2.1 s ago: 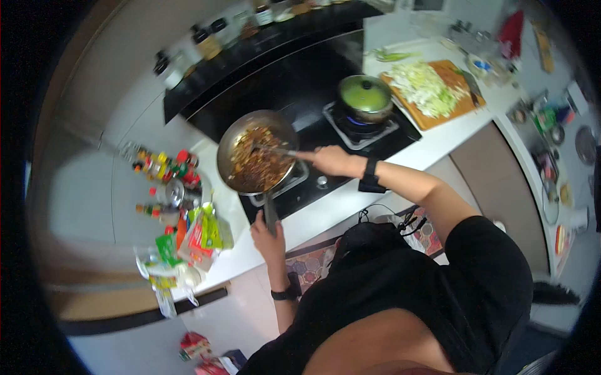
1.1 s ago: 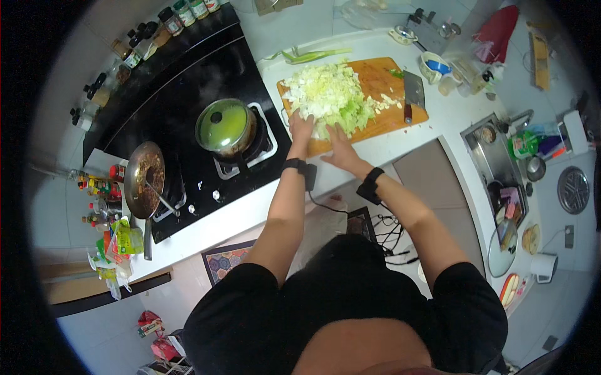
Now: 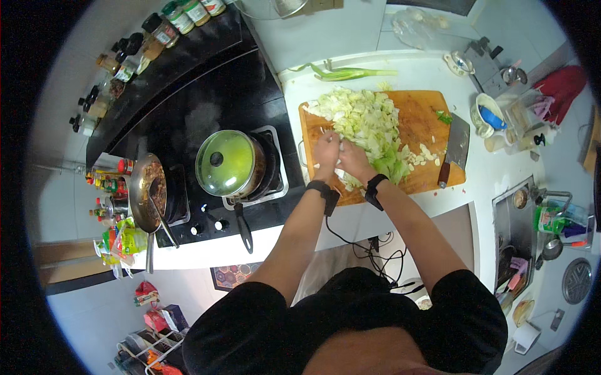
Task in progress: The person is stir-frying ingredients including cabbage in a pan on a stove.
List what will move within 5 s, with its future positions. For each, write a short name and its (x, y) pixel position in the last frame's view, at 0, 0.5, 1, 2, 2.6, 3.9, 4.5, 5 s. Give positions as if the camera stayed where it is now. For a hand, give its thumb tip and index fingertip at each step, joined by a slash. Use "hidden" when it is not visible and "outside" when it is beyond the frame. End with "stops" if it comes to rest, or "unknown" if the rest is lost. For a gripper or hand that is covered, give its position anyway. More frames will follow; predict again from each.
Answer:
handful of chopped cabbage: (339, 154) (368, 110) (111, 174) (154, 191) (154, 191) (154, 191) hidden hidden
handful of chopped cabbage: hidden hidden hidden hidden (341, 156) (324, 142) (128, 196) (153, 189)
left hand: (336, 134)/(336, 136) (352, 90)/(355, 91) (94, 161)/(101, 160) (89, 278)/(80, 267) (331, 198)/(327, 179) (319, 158)/(307, 136) (132, 205)/(118, 197) (102, 219)/(103, 212)
right hand: (336, 164)/(335, 150) (367, 131)/(360, 114) (127, 191)/(105, 192) (154, 305)/(144, 266) (355, 208)/(362, 187) (324, 153)/(317, 139) (126, 207)/(116, 202) (118, 214)/(113, 204)

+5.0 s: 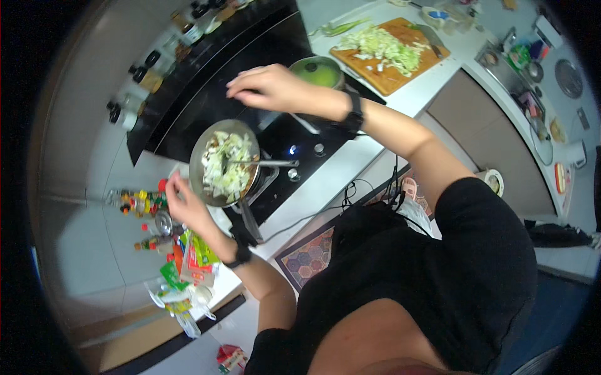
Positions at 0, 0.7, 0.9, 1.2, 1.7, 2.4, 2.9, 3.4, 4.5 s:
left hand: (179, 177)/(176, 175) (406, 83)/(399, 69) (385, 54)/(369, 48) (359, 37)/(335, 39) (365, 57)/(354, 57) (370, 38)/(353, 40) (371, 51)/(362, 50) (354, 44)/(349, 44) (375, 70)/(360, 71)
right hand: (242, 99)/(233, 92) (418, 77)/(422, 67) (405, 67)/(414, 55) (399, 83)/(402, 63) (366, 33)/(363, 29) (383, 39)/(382, 40) (377, 47)/(370, 46) (384, 61)/(377, 52) (400, 96)/(385, 80)

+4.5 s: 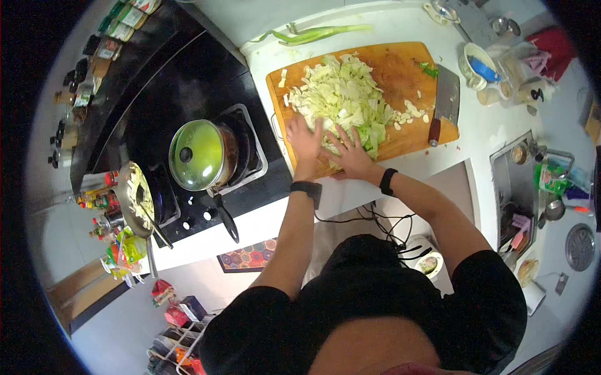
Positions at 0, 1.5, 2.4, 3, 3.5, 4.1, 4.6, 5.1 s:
handful of chopped cabbage: (329, 127) (281, 169) (130, 198) (139, 199) stops
handful of chopped cabbage: hidden hidden hidden hidden hidden (340, 111) (332, 106) (335, 97)
left hand: (320, 122)/(301, 115) (242, 212)/(258, 184) (107, 205)/(121, 191) (142, 318)/(139, 315) (305, 232)/(304, 217) (336, 132)/(321, 115) (327, 120)/(322, 115) (319, 101)/(325, 102)
right hand: (335, 172)/(322, 147) (295, 240)/(273, 244) (125, 217)/(116, 198) (235, 242)/(238, 229) (342, 174)/(349, 162) (341, 140)/(340, 129) (327, 132)/(328, 116) (331, 116)/(325, 106)

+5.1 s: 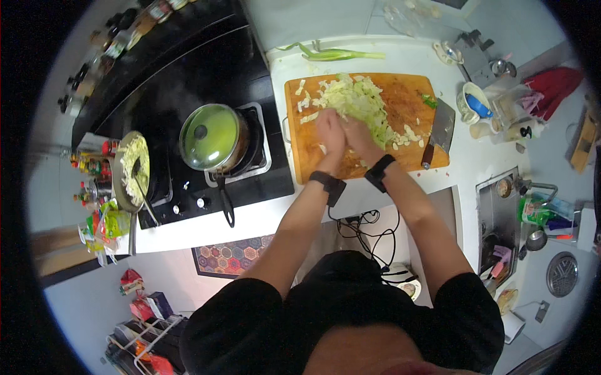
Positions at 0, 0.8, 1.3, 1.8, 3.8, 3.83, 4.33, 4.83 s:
handful of chopped cabbage: (345, 112) (122, 181) (126, 176) (135, 170) stops
handful of chopped cabbage: hidden hidden hidden hidden (345, 119) (344, 118) (350, 115) (361, 92)
left hand: (331, 112)/(336, 115) (112, 201)/(119, 198) (112, 170)/(120, 162) (100, 178)/(102, 163) (328, 115)/(325, 110) (328, 103)/(326, 99) (346, 99)/(341, 100) (357, 80)/(350, 84)
right hand: (338, 128)/(335, 119) (136, 205)/(129, 202) (124, 186)/(118, 168) (93, 165)/(102, 161) (346, 146)/(352, 110) (347, 145)/(351, 109) (345, 133)/(347, 109) (356, 114)/(361, 89)

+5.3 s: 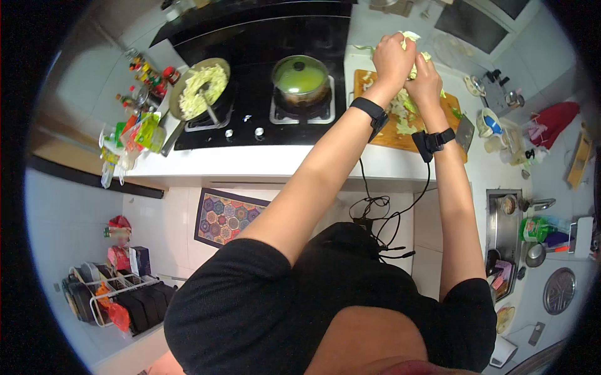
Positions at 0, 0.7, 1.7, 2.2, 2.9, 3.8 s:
handful of chopped cabbage: (411, 56) (180, 62) (198, 89) stops
handful of chopped cabbage: hidden (396, 95) (396, 95) (396, 95) (401, 95) (397, 112)
left hand: (408, 40)/(404, 41) (175, 51)/(181, 50) (203, 146)/(213, 137) (373, 155)/(370, 136) (375, 101)/(364, 88) (390, 100)/(388, 93)
right hand: (402, 72)/(411, 51) (182, 78)/(178, 58) (342, 144)/(346, 125) (393, 150)/(411, 139) (405, 122)/(416, 113) (399, 95)/(396, 91)

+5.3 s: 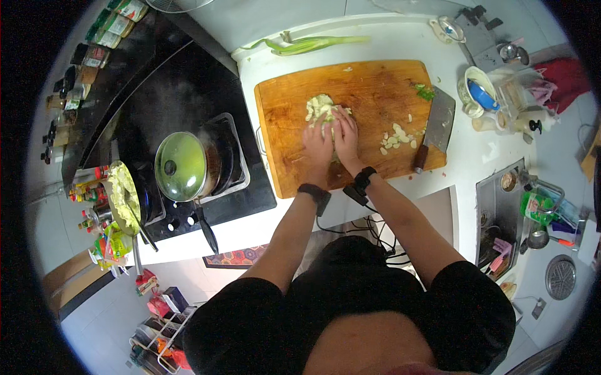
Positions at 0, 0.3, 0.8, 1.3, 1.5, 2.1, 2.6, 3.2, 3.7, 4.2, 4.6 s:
handful of chopped cabbage: (327, 118) (330, 110) (336, 114) (145, 225) (110, 236) (124, 199) stops
left hand: (329, 124)/(323, 114) (327, 107)/(330, 104) (333, 114)/(332, 109) (138, 234)/(136, 225) (101, 245)/(99, 236) (102, 216)/(98, 202) (124, 286)/(120, 282) (212, 289)/(216, 290) (220, 285)/(222, 286) (221, 283)/(225, 282) (222, 288)/(227, 287)
right hand: (333, 122)/(333, 109) (336, 103)/(330, 99) (348, 110)/(343, 101) (135, 250)/(132, 234) (103, 244)/(101, 238) (117, 261)/(114, 252) (329, 180)/(356, 162) (355, 139)/(361, 131) unknown

